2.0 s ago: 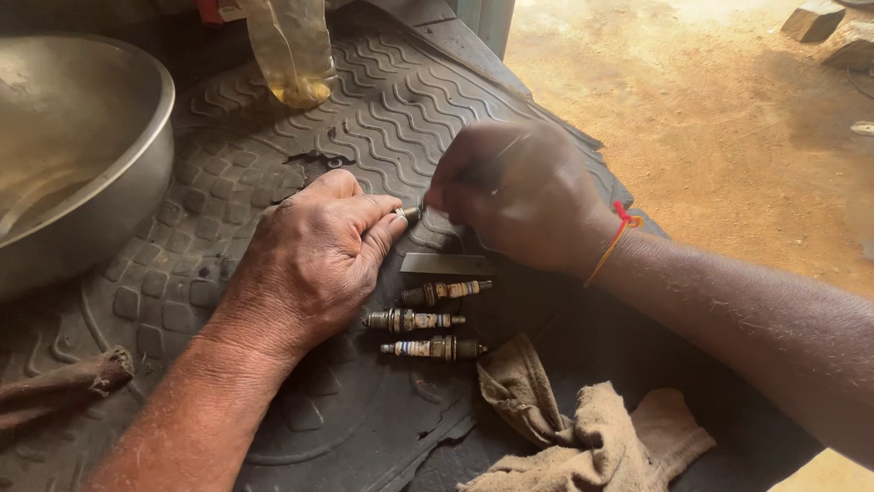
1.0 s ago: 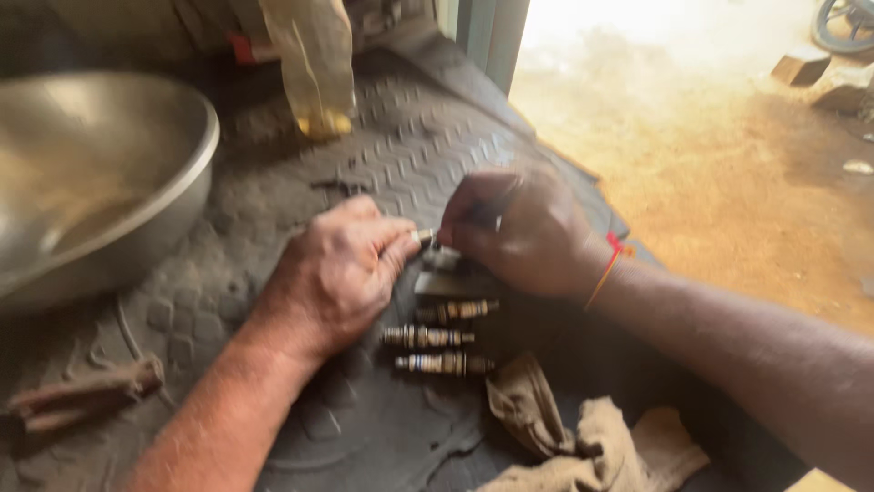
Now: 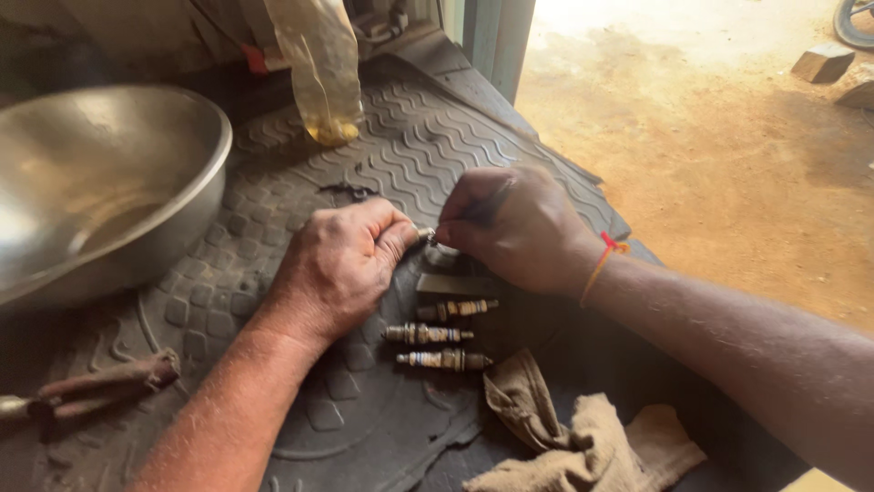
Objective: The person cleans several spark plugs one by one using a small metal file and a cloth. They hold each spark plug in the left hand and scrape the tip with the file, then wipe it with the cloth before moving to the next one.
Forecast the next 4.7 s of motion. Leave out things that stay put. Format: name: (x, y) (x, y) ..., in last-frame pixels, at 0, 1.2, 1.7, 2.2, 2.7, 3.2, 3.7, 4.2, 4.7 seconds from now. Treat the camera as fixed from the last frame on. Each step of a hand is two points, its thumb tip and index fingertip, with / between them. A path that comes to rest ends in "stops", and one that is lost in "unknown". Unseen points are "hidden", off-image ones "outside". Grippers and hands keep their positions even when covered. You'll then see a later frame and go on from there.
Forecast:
thin metal scraping tool: (478, 209) (484, 206) (465, 194) (487, 205) (484, 217) (484, 200) (486, 202) (486, 199) (486, 206)
right hand: (446, 225)/(451, 219) (451, 224)/(454, 222) (461, 206)/(460, 193) (450, 230)/(456, 225) (453, 232)/(461, 225) (453, 223)/(459, 220) (455, 224)/(461, 219) (454, 219)/(465, 211) (450, 229)/(458, 223)

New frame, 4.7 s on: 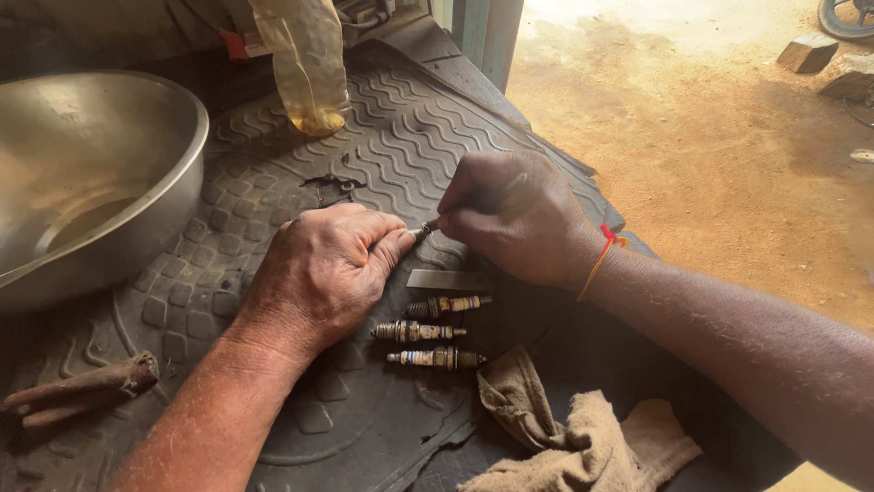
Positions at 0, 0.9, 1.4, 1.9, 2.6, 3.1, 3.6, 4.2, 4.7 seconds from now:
spark plug: (412, 232) (408, 234) (411, 231) (412, 237) (409, 233) (404, 232) (399, 239) (380, 241) (375, 239)
thin metal scraping tool: (475, 202) (469, 202) (475, 200) (476, 207) (471, 200) (468, 207) (456, 208) (467, 221) (462, 210)
left hand: (410, 233)/(402, 233) (404, 231)/(397, 236) (406, 230)/(398, 234) (404, 229)/(397, 232) (402, 230)/(398, 235) (402, 235)/(392, 241) (398, 243)/(398, 229) (392, 244)/(398, 230) (391, 253)/(396, 236)

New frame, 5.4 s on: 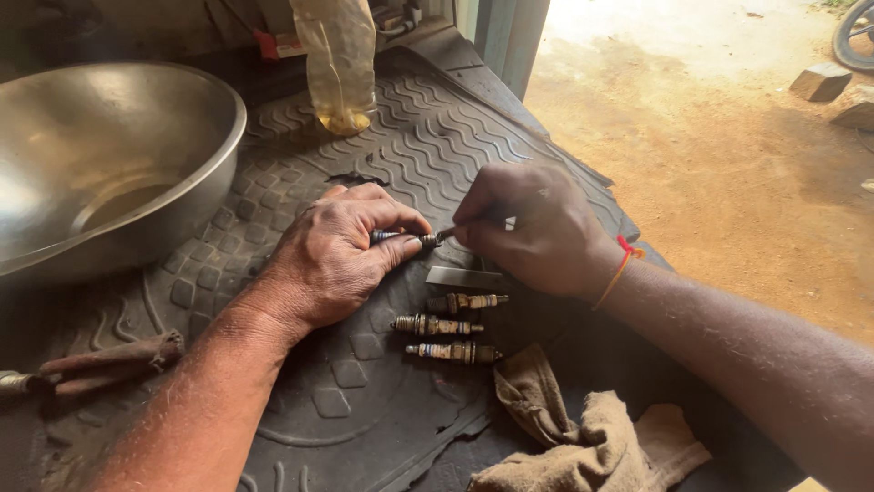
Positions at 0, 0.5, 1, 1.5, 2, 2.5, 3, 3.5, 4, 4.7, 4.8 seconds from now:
spark plug: (404, 238) (407, 242) (413, 238) (410, 242) (415, 242) (418, 240) (424, 242) stops
left hand: (416, 249)/(420, 233) (415, 249)/(418, 233) (416, 254)/(415, 216) (418, 256)/(418, 233) (420, 255)/(415, 231) (413, 253)/(409, 231) (420, 252)/(417, 225) (424, 261)/(413, 238) (423, 261)/(410, 242) stops
right hand: (460, 229)/(469, 219) (456, 228)/(464, 218) (464, 220)/(473, 209) (449, 224)/(454, 214) (452, 228)/(458, 218) (451, 231)/(461, 218) (450, 225)/(459, 216) (456, 236)/(462, 226) (457, 235)/(463, 226) (446, 237)/(450, 226) (445, 236)/(453, 226)

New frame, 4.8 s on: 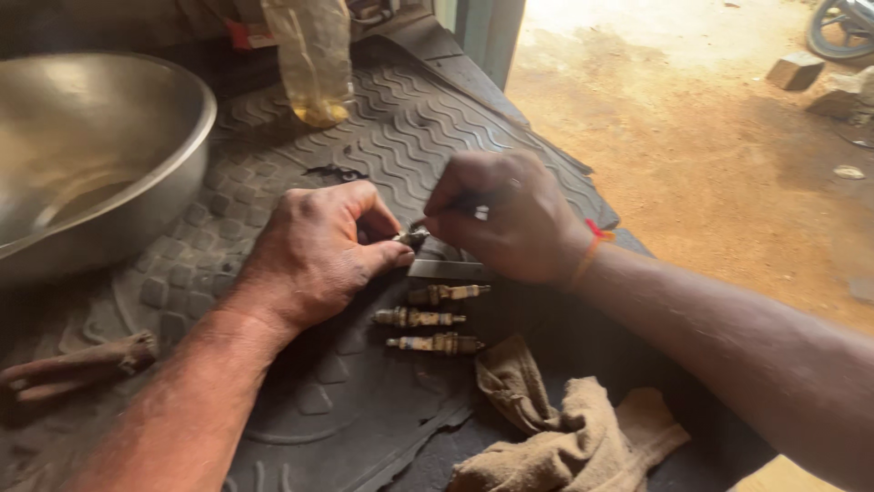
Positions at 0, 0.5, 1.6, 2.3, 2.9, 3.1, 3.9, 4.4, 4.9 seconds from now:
left hand: (405, 250)/(389, 235) (407, 252)/(389, 237) (404, 254)/(391, 228) (405, 247)/(398, 228) (405, 247)/(394, 232) (404, 247)/(395, 230) (405, 249)/(396, 233) (405, 246)/(397, 231) (404, 233)/(402, 221)
right hand: (427, 225)/(435, 214) (434, 226)/(439, 214) (443, 208)/(446, 198) (448, 213)/(456, 209) (443, 224)/(453, 215) (444, 221)/(452, 214) (444, 228)/(450, 220) (444, 224)/(451, 213) (451, 224)/(456, 217)

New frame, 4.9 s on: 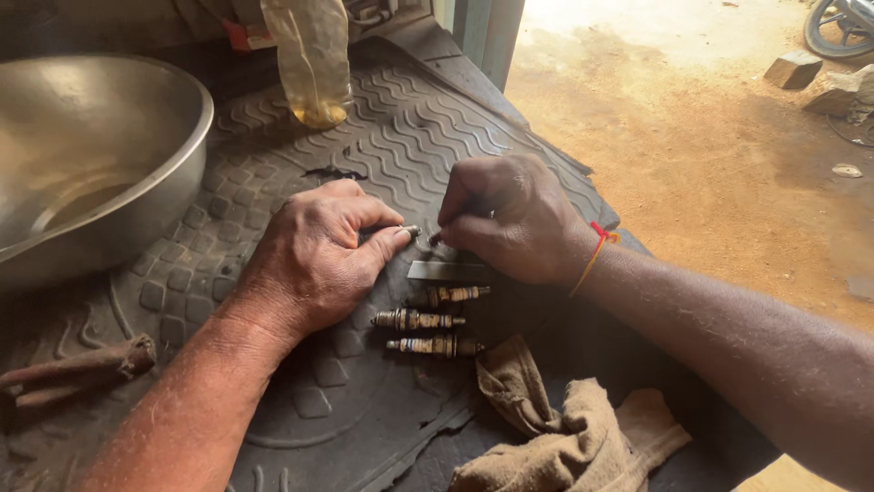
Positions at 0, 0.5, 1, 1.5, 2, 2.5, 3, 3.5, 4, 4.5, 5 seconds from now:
thin metal scraping tool: (474, 212) (467, 206) (468, 199) (458, 209) (455, 203) (457, 193) (472, 197) (464, 183) (468, 202) (462, 209) (458, 210)
left hand: (404, 237)/(402, 226) (400, 230)/(401, 225) (398, 221)/(393, 215) (402, 220)/(399, 220) (406, 242)/(399, 230) (406, 241)/(411, 217) (404, 237)/(405, 222) (403, 241)/(401, 220) stops
right hand: (450, 229)/(456, 222) (442, 223)/(448, 215) (440, 215)/(447, 205) (445, 215)/(443, 211) (442, 215)/(447, 208) (446, 203)/(445, 194) (431, 211)/(443, 211) (434, 204)/(440, 197) (432, 223)/(437, 212) stops

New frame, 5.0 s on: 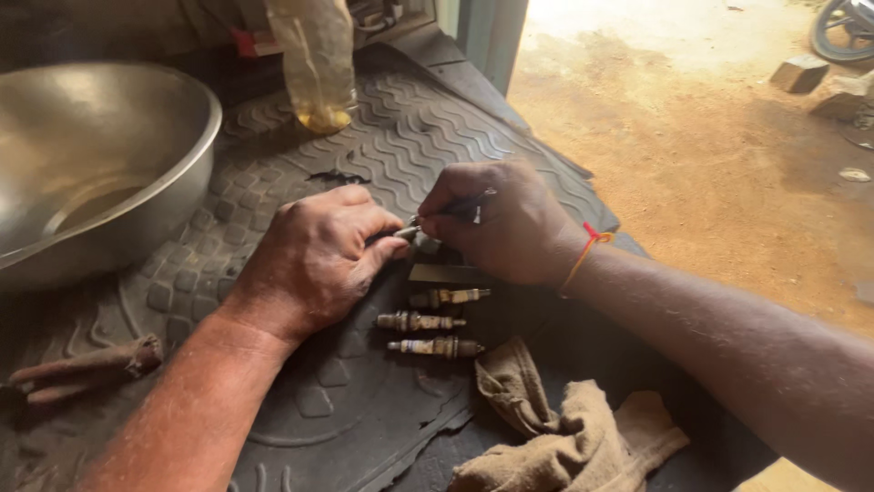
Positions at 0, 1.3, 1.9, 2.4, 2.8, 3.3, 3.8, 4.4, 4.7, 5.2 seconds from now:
thin metal scraping tool: (457, 205) (465, 203) (467, 196) (472, 213) (464, 225) (463, 194) (455, 214) (460, 196) (465, 220) (469, 194)
left hand: (404, 240)/(398, 225) (392, 228)/(393, 206) (396, 228)/(391, 222) (400, 231)/(396, 224) (402, 232)/(394, 225) (399, 231)/(394, 221) (397, 228)/(391, 221) (397, 227)/(391, 223) (394, 221)/(390, 219) (397, 230)/(389, 221)
right hand: (430, 221)/(431, 212) (437, 223)/(439, 213) (436, 212)/(445, 200) (441, 221)/(445, 218) (434, 229)/(441, 220) (433, 217)/(441, 206) (430, 229)/(436, 217) (434, 220)/(439, 209) (441, 227)/(446, 219) (442, 210)/(451, 200)

